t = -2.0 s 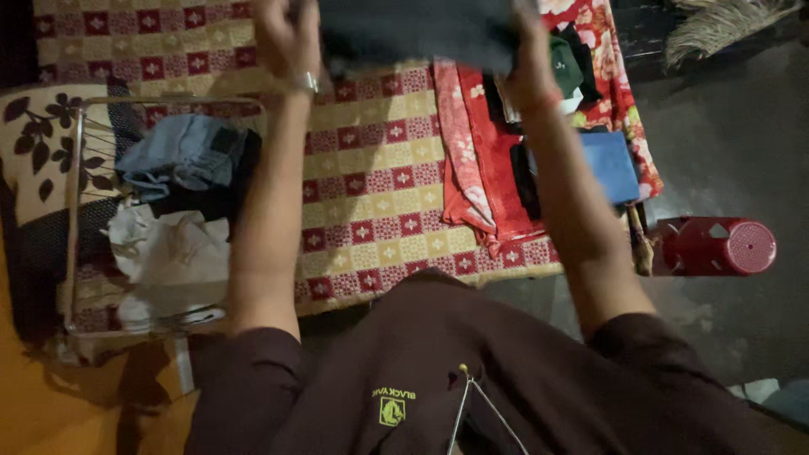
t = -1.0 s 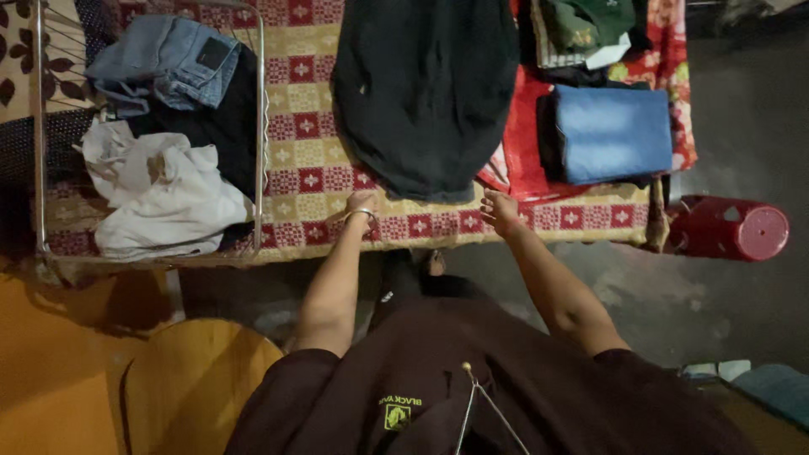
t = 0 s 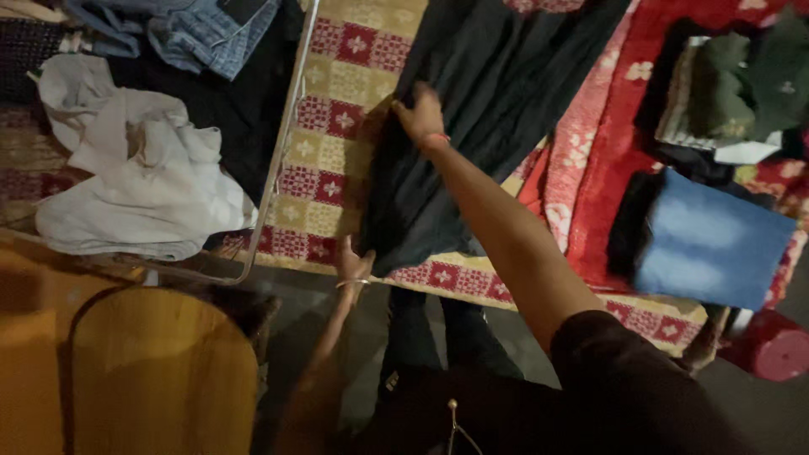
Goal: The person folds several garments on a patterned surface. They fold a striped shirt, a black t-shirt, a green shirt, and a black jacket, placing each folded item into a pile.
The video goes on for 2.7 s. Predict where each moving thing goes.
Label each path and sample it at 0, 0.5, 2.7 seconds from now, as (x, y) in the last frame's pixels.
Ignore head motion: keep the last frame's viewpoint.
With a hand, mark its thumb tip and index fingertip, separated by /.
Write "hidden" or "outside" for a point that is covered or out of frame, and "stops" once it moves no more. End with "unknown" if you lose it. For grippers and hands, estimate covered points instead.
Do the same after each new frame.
black shirt: (474, 107) (478, 109) (440, 90)
left hand: (372, 250)/(355, 237) (385, 261)/(383, 238) (337, 127)/(325, 123)
right hand: (393, 102)/(417, 83) (442, 71)/(442, 69) (467, 13)/outside

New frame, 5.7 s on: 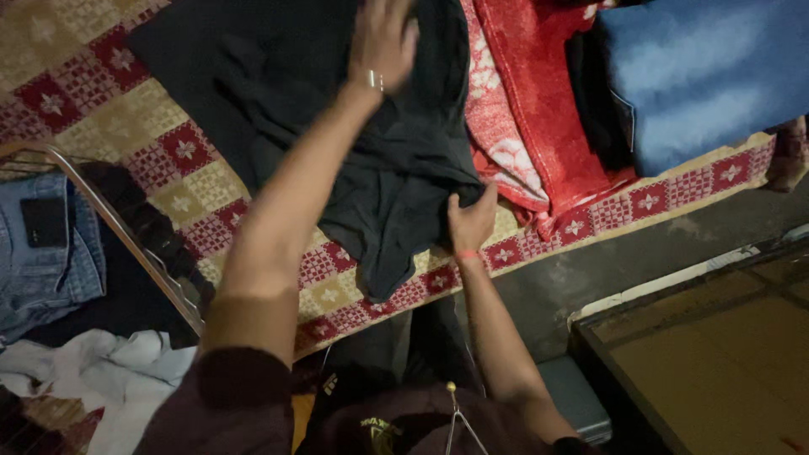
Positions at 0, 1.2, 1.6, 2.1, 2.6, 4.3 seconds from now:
black shirt: (354, 95) (346, 147) (317, 161) (327, 158) (316, 150) (285, 99)
left hand: (425, 58)/(419, 23) (342, 280)/(334, 281) (329, 294)/(323, 292) (326, 278)/(313, 278) (333, 294)/(321, 292) (265, 216)/(256, 217)
right hand: (454, 194)/(487, 181) (439, 223)/(453, 199) (293, 191)/(296, 153) (415, 37)/(432, 23) (279, 92)/(284, 67) (263, 38)/outside

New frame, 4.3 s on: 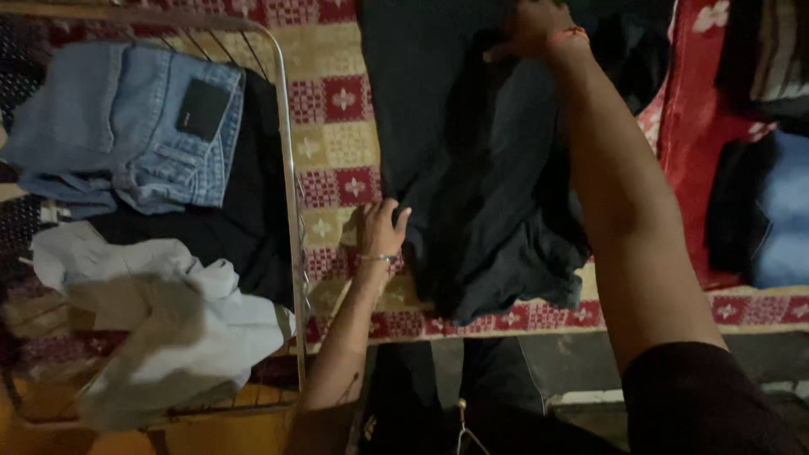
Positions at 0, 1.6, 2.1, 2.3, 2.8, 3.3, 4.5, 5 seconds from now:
black shirt: (487, 114) (541, 162) (511, 163) (514, 165) (496, 161) (515, 176) (523, 170) (522, 167)
left hand: (408, 209)/(395, 206) (631, 51)/(582, 32) (512, 3)/outside unknown
right hand: (491, 54)/(509, 17) (621, 289)/(627, 287) (596, 315)/(609, 304) (599, 303)/(617, 292) (590, 298)/(597, 284) (589, 312)/(613, 298) (601, 313)/(616, 307) (567, 271)/(566, 245)

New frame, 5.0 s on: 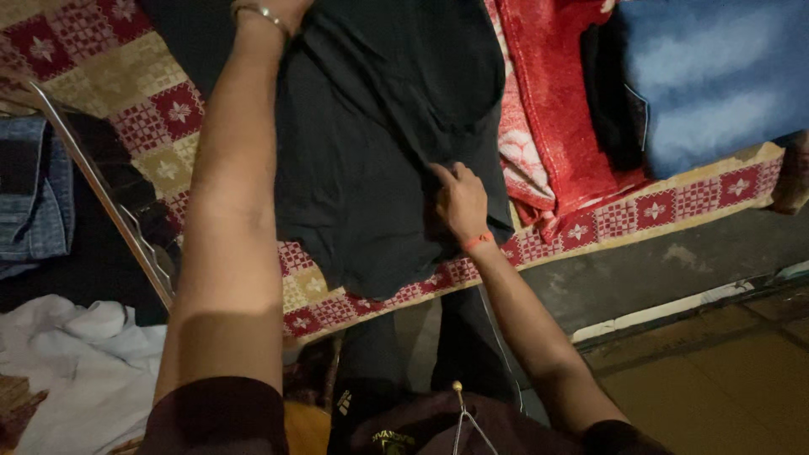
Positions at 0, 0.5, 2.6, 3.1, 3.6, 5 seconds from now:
black shirt: (360, 101) (363, 102) (361, 109) (343, 115) (362, 116) (359, 93)
right hand: (446, 189)/(434, 164) (451, 150)/(458, 120) (475, 222)/(488, 210) (439, 253)/(430, 226) (487, 239)/(493, 214) (189, 75)/(197, 39)

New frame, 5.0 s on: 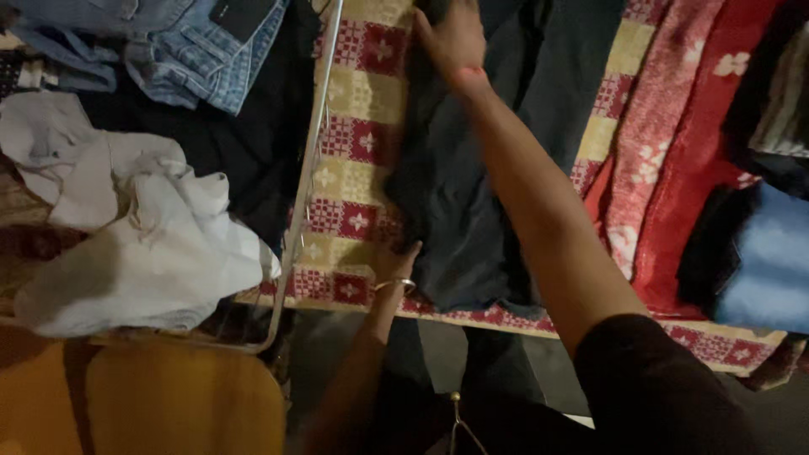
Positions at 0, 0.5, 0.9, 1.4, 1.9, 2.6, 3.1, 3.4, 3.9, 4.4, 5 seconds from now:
black shirt: (499, 114) (521, 120) (532, 135) (530, 147) (510, 139) (534, 139) (534, 139) (534, 139) (547, 131) (541, 189) (524, 227)
left hand: (423, 239)/(404, 235) (464, 277)/(462, 266) (505, 286)/(513, 266) (485, 309)/(472, 273) (455, 300)/(458, 287) (578, 108)/(584, 62) outside outside outside (516, 214)/(523, 205) (490, 269)/(491, 260)

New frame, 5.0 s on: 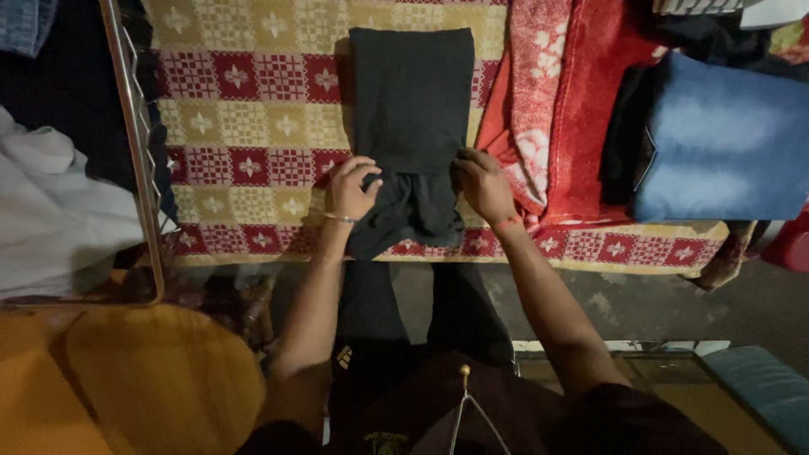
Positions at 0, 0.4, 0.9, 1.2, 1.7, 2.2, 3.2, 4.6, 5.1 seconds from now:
black shirt: (411, 133) (414, 140) (419, 97) (420, 96) (432, 56) (431, 58) (428, 62) (423, 46) (418, 54)
left hand: (379, 182)/(376, 171) (344, 241)/(372, 227) (370, 113)/(361, 105) (367, 50)/(360, 34) unknown
right hand: (462, 174)/(456, 161) (473, 221)/(443, 212) (487, 114)/(489, 99) (488, 73)/(488, 65) outside/(525, 1) (427, 124)/(425, 131) (435, 120)/(427, 131) (474, 5)/outside (467, 34)/(510, 11)

